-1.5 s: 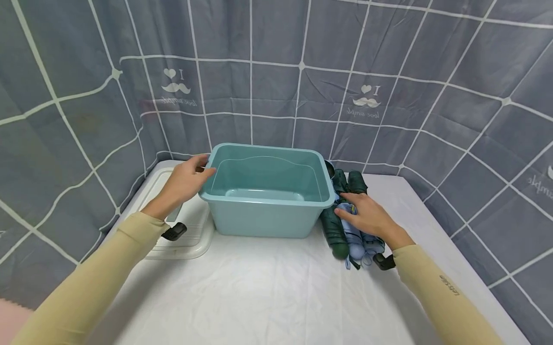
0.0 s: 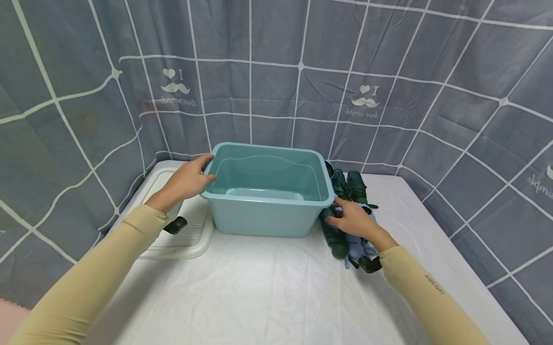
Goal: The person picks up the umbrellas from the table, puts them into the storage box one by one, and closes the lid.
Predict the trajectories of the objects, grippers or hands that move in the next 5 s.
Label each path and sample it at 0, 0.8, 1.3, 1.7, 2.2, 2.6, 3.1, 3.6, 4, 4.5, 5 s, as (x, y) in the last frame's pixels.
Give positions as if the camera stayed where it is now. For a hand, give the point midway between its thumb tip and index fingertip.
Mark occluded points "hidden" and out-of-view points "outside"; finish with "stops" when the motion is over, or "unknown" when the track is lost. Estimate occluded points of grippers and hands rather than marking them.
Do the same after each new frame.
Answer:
dark green folded umbrella: (334, 234) (334, 234) (333, 234) (333, 235) (333, 235) (333, 233) (337, 229) (341, 221) (345, 212) (349, 198) (353, 186)
right hand: (324, 210) (320, 218) (320, 221) (319, 220) (321, 221) (322, 220) (326, 210) (333, 202) (338, 195) (345, 182) (347, 169)

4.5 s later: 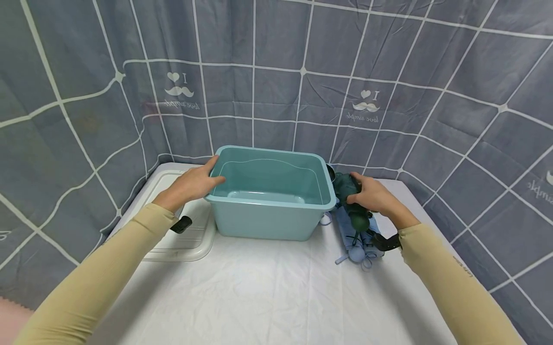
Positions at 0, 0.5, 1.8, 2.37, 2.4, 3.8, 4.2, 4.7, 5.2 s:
dark green folded umbrella: (351, 201) (355, 188) (323, 162) (298, 162) (298, 162) (256, 177) (243, 181) (238, 189) (235, 190)
right hand: (347, 186) (348, 172) (315, 146) (290, 146) (289, 146) (245, 169) (234, 176) (226, 184) (223, 186)

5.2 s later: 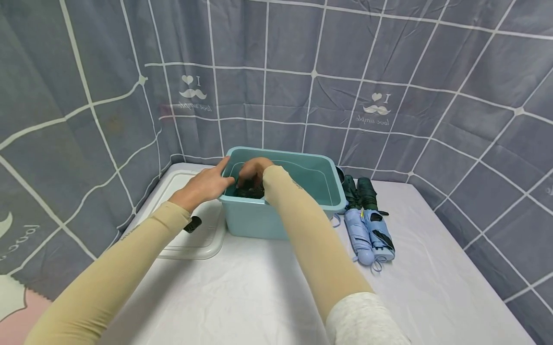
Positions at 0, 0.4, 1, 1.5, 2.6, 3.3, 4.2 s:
right hand: (234, 186) (232, 180) (239, 172) (254, 167) (315, 173) (351, 183) (361, 207)

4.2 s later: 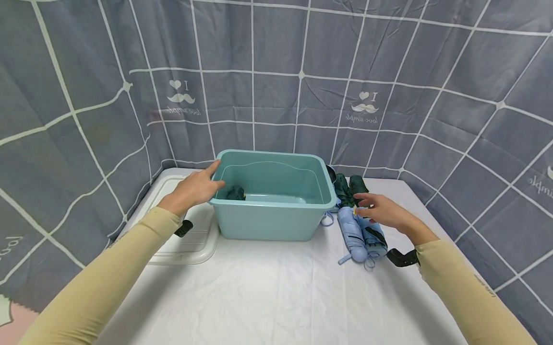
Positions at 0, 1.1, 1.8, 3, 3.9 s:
plain light blue folded umbrella: (352, 235) (352, 235) (348, 235) (350, 225) (358, 201)
right hand: (351, 205) (345, 219) (336, 224) (343, 210) (353, 186)

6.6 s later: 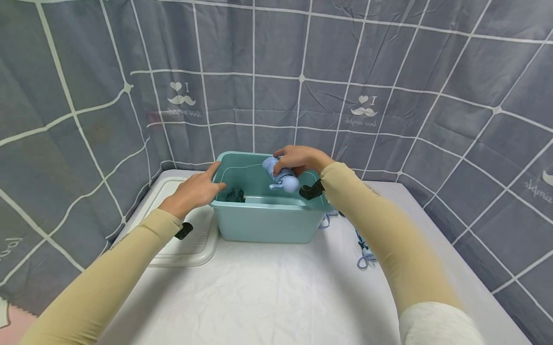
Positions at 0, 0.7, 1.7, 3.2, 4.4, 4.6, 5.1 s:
plain light blue folded umbrella: (281, 173) (265, 185) (252, 195) stops
right hand: (269, 165) (254, 184) (243, 192) (242, 196) (247, 179) (250, 177) (267, 170)

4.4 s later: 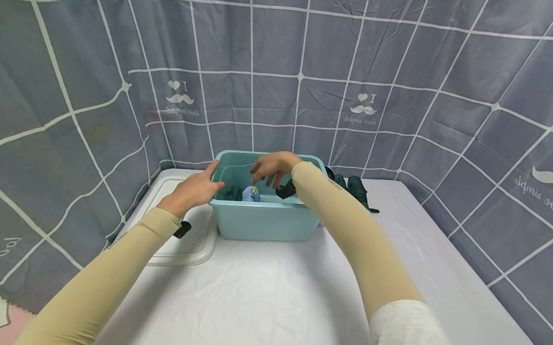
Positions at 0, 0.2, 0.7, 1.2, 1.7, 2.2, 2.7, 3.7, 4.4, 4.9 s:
right hand: (247, 178) (250, 176) (266, 169) (292, 164) (319, 166) (342, 175) (354, 185) (367, 206) (366, 216) (362, 217)

